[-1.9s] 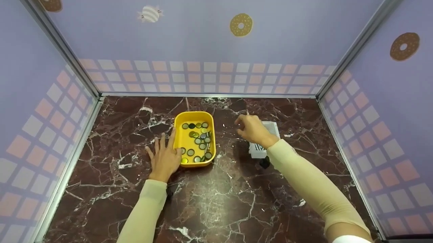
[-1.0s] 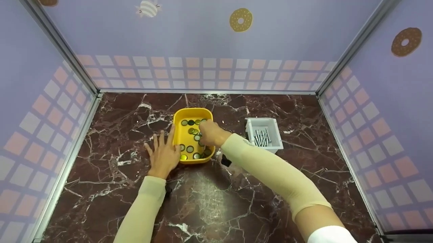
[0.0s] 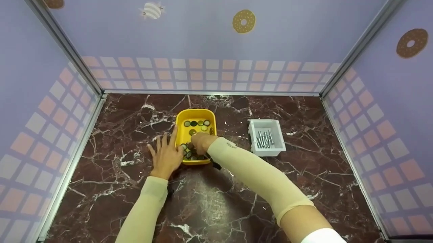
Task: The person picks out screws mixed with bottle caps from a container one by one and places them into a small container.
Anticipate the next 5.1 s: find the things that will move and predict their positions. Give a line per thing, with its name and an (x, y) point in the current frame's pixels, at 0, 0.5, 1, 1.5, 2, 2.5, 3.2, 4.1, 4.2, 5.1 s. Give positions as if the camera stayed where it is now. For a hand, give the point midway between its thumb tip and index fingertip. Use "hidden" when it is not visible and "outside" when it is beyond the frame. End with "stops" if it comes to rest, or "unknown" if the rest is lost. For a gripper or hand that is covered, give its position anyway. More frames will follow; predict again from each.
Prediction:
silver screw: hidden hidden (197, 137) (198, 140) (203, 131) (216, 131) (241, 134) (262, 133) stops
right hand: (198, 149) (197, 142) (191, 135) (196, 129) (199, 128) (211, 127) (233, 126) (257, 126) (258, 126) (262, 127)

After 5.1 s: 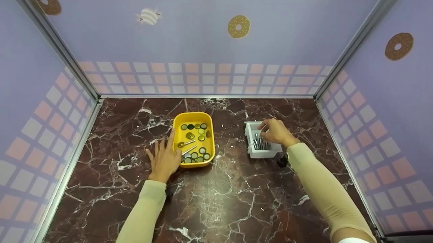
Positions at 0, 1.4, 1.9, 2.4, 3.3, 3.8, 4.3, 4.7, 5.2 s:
silver screw: (189, 142) (189, 142) (189, 142) (190, 144) (192, 147) (195, 143) (201, 142) (208, 141) (221, 139)
right hand: (258, 129) (208, 133) (189, 141) (186, 147) (192, 146) (193, 142) (198, 142) (204, 140) (218, 139)

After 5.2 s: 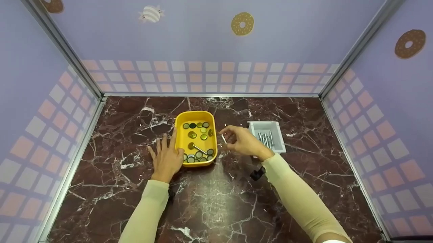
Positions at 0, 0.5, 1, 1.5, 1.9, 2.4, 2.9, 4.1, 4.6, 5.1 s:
silver screw: (224, 139) (245, 136) (258, 133) (260, 134) (261, 136) hidden hidden hidden hidden hidden
right hand: (221, 138) (242, 135) (254, 131) (258, 131) (259, 130) (250, 127) (229, 130) (191, 142) (195, 146) (195, 148)

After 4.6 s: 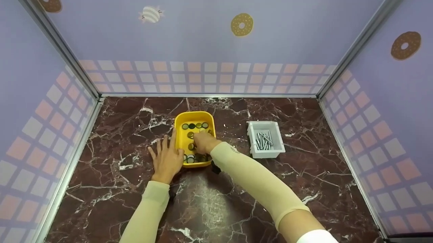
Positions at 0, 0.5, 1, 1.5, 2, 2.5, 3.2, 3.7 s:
silver screw: hidden (194, 147) (194, 145) (199, 140) (206, 137) (219, 136) (235, 135) (247, 132)
right hand: (194, 147) (195, 148) (192, 146) (196, 140) (202, 137) (215, 136) (230, 134) (242, 131)

